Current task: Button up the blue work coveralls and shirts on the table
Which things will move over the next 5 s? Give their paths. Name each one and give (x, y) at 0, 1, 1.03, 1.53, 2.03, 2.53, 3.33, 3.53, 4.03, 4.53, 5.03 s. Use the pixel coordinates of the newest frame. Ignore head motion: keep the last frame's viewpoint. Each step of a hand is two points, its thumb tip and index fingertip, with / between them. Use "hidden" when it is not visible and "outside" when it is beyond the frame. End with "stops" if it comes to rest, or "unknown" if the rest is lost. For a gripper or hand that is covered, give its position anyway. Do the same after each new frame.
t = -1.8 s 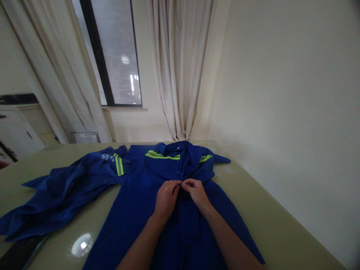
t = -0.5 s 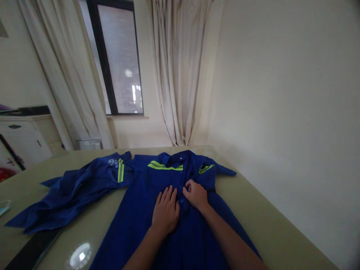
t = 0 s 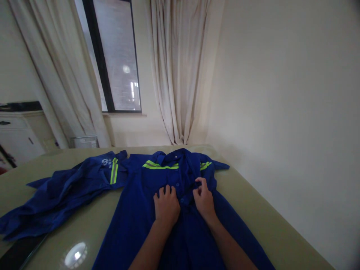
left hand: (173, 196)/(174, 189) (177, 186)/(178, 186) (177, 186)/(178, 186) (177, 182)/(179, 183) (177, 184)/(180, 182) (176, 184)/(180, 183) (177, 183)/(180, 181) (179, 183)/(181, 183) (178, 183)/(178, 185) (178, 184)/(180, 181) (178, 184)/(179, 184)
right hand: (196, 190)/(194, 183) (191, 185)/(194, 188) (191, 185)/(194, 188) (185, 180)/(184, 182) (183, 184)/(182, 185) (182, 180)/(180, 187) (183, 185)/(181, 187) (183, 185)/(181, 187) (181, 184)/(181, 185) (182, 179)/(181, 183) (187, 179)/(186, 180)

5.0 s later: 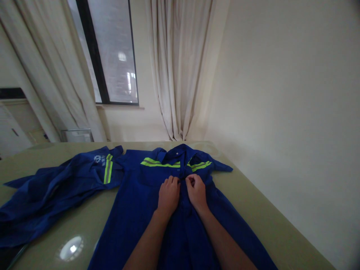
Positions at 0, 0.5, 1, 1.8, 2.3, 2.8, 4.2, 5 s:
blue work shirt with neon stripes: (183, 205) (180, 215) (180, 224) (182, 236) (182, 228) (182, 226) stops
left hand: (178, 183)/(179, 183) (171, 193)/(172, 193) (166, 209)/(169, 211) (172, 229)/(177, 231) (164, 191)/(164, 181) (175, 195)/(181, 185) (174, 182)/(174, 184) (174, 185)/(177, 185)
right hand: (188, 177)/(186, 178) (185, 192)/(184, 188) (197, 190)/(195, 181) (196, 191)/(194, 188) (199, 195)/(197, 189) (193, 189)/(196, 191) (190, 178)/(191, 183) (179, 185)/(176, 185)

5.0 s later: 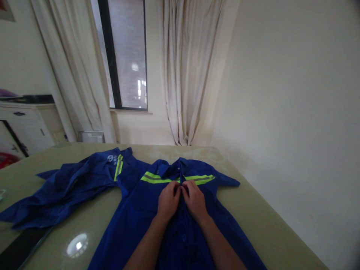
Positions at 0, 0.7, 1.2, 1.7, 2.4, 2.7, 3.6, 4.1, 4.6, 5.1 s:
left hand: (178, 188)/(181, 188) (179, 187)/(181, 189) (179, 189)/(180, 191) (179, 191)/(180, 192) (180, 192)/(181, 193) (179, 190)/(181, 192) (178, 185)/(179, 184) (179, 186)/(181, 186) (175, 180)/(174, 182) (179, 184)/(180, 184)

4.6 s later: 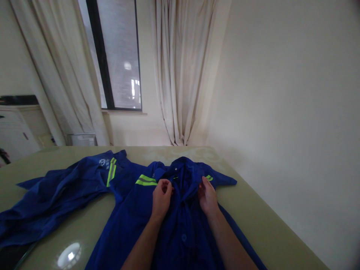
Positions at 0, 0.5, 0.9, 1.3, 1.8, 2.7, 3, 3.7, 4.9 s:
left hand: (172, 182)/(171, 183) (176, 185)/(177, 186) (176, 186)/(178, 187) (177, 189)/(180, 189) (176, 190)/(180, 191) (176, 189)/(179, 189) (175, 190)/(178, 190) (178, 188)/(178, 186) (177, 186)/(177, 189)

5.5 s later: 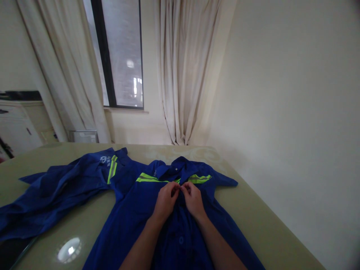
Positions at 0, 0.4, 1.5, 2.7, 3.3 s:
blue work shirt with neon stripes: (180, 228) (180, 229) (179, 250) (182, 220) (179, 223)
left hand: (178, 189)/(180, 189) (177, 189)/(181, 188) (172, 199)/(174, 206) (174, 153)/(173, 150) (180, 185)/(180, 176)
right hand: (182, 186)/(181, 189) (182, 186)/(180, 190) (186, 202)/(180, 199) unknown

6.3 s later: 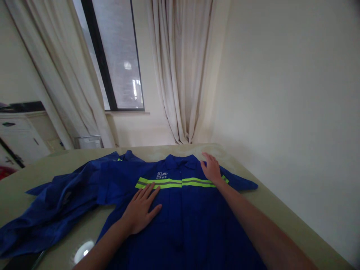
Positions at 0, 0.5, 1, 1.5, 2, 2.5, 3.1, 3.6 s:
blue work shirt with neon stripes: (181, 221) (183, 226) (185, 227) (186, 228) (184, 228) (185, 229) (184, 230) (184, 226)
left hand: (160, 204)/(161, 186) (190, 229)/(195, 207) unknown
right hand: (203, 160)/(203, 153) (244, 187)/(247, 184) (240, 167)/(240, 169) (246, 176)/(241, 172) (246, 177)/(249, 180) (258, 200)/(252, 192) (252, 180)/(260, 190) (247, 174)/(249, 168)

